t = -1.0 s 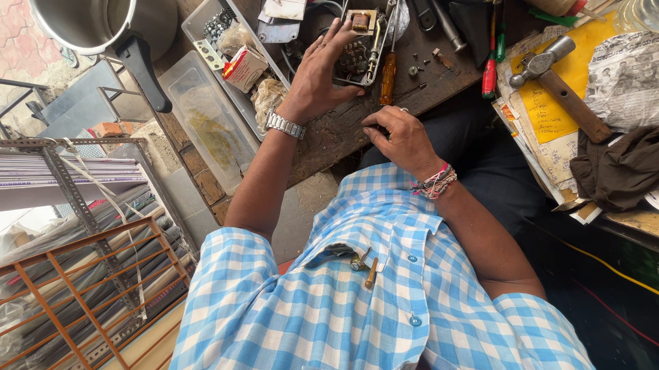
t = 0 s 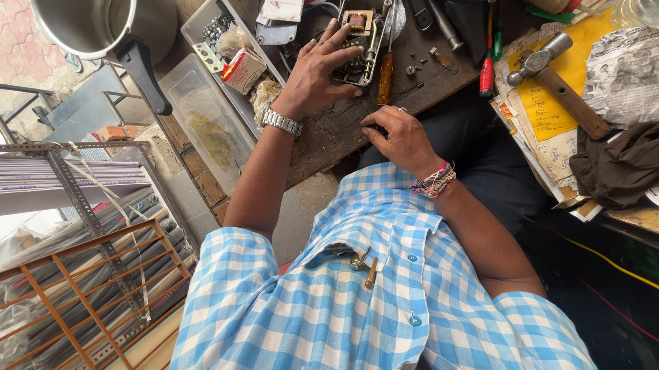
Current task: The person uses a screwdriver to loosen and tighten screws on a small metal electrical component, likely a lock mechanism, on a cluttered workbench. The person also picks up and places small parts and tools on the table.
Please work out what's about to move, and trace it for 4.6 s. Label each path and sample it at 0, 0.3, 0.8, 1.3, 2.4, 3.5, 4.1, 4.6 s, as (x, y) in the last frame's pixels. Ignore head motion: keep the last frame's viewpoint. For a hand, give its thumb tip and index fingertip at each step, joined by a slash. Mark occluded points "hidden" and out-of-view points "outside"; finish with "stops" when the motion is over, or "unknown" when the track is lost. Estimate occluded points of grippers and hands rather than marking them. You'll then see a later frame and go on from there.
dark brown cloth rag: (618, 168) (618, 168) (618, 168) (618, 168) (651, 124) (582, 137) (639, 164) (639, 164)
left hand: (360, 97)/(362, 50) (361, 96)/(363, 52) (360, 92)/(347, 24) (285, 112)/(232, 89) (613, 110)/(658, 127) (489, 93)/(553, 131) (368, 115)/(337, 93) (372, 122)/(346, 98)
right hand: (365, 131)/(366, 126) (364, 131)/(366, 127) (366, 131)/(368, 126) (411, 94)/(422, 73) (629, 147)/(651, 123) (565, 136)/(593, 119) (432, 90)/(437, 81) (422, 83)/(428, 80)

